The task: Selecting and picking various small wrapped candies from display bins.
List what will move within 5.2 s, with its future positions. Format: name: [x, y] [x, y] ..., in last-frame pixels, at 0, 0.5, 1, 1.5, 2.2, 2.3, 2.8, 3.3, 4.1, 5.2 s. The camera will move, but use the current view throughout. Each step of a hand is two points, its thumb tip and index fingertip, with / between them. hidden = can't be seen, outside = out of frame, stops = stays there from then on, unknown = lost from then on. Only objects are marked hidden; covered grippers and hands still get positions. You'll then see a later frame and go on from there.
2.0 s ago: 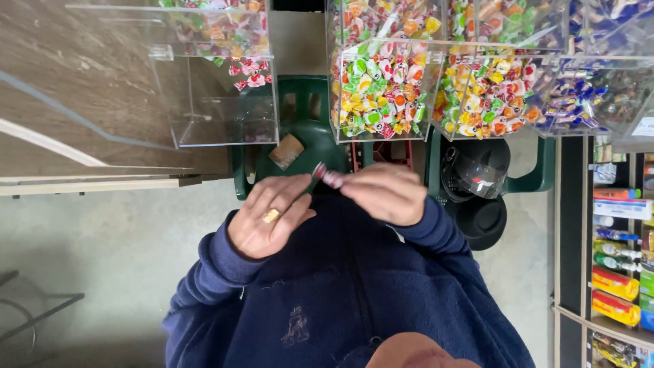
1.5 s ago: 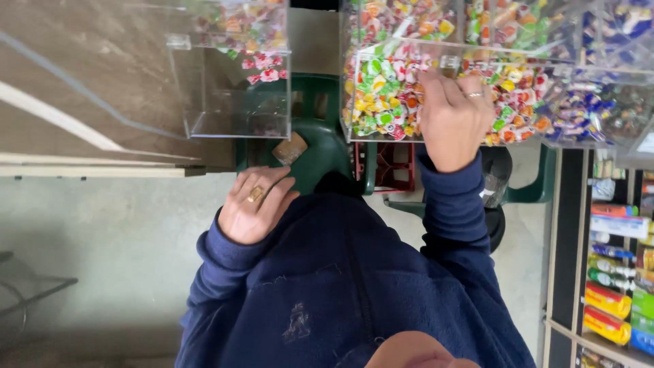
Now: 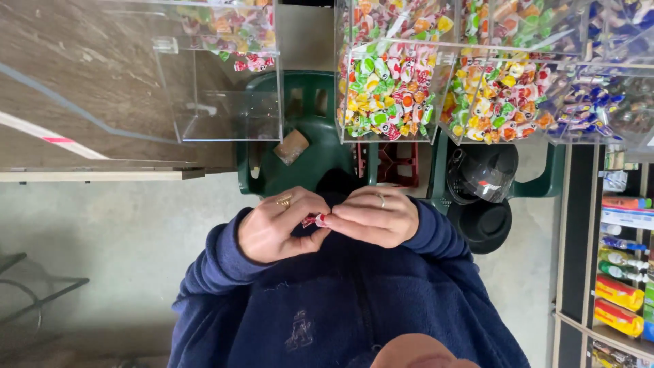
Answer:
red and white wrapped candy: [254, 63] [254, 63] [254, 63] [282, 117] [327, 202] [328, 204] hidden hidden hidden hidden
left hand: [325, 228]/[325, 210] [301, 217]/[291, 191] [234, 118]/[231, 93] [245, 92]/[245, 59] [309, 222]/[317, 205] [309, 223]/[319, 209] [292, 188]/[286, 178] [219, 84]/[228, 61] [246, 60]/[242, 64] [266, 158]/[272, 136]
right hand: [343, 224]/[332, 219] [406, 84]/[404, 78] [389, 101]/[383, 90] [360, 157]/[360, 146] [330, 208]/[332, 192] [335, 206]/[335, 193] [394, 88]/[389, 76] [374, 103]/[368, 90] [355, 142]/[352, 131] [395, 92]/[397, 88]

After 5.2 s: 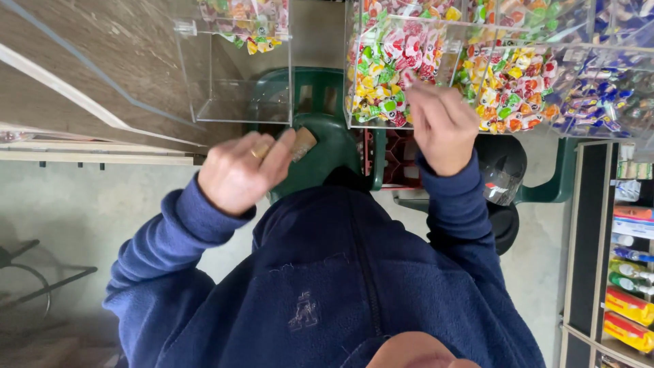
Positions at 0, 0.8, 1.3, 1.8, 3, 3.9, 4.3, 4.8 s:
yellow wrapped candy: [263, 45] hidden hidden [406, 121] hidden hidden hidden hidden
red and white wrapped candy: hidden hidden [275, 73] [275, 73] [324, 162] hidden hidden hidden
left hand: [281, 155]/[289, 133] [267, 58]/[267, 41] [255, 100]/[258, 82] [329, 191]/[329, 162] [303, 168]/[310, 151] [243, 86]/[241, 63] [250, 61]/[247, 7] [236, 65]/[231, 50]
right hand: [411, 96]/[413, 92] [397, 115]/[396, 108] [346, 161]/[345, 151] [403, 130]/[415, 128] [336, 187]/[341, 169] [423, 102]/[415, 90] [402, 119]/[401, 102] [397, 138]/[398, 127]

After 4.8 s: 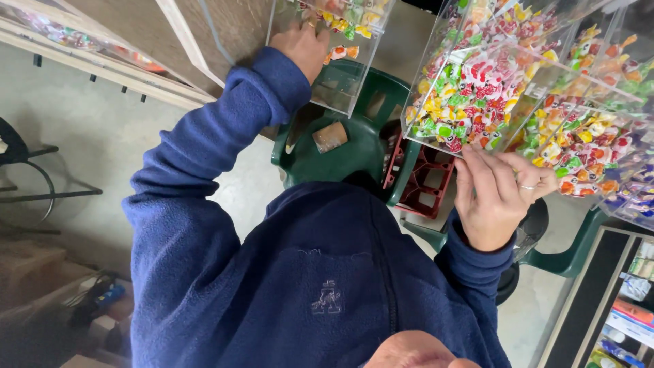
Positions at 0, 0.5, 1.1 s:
left hand: [318, 48]/[319, 33] [326, 64]/[326, 54] [413, 199]/[419, 173]
right hand: [462, 167]/[468, 156] [414, 170]/[419, 163] [479, 188]/[488, 188]

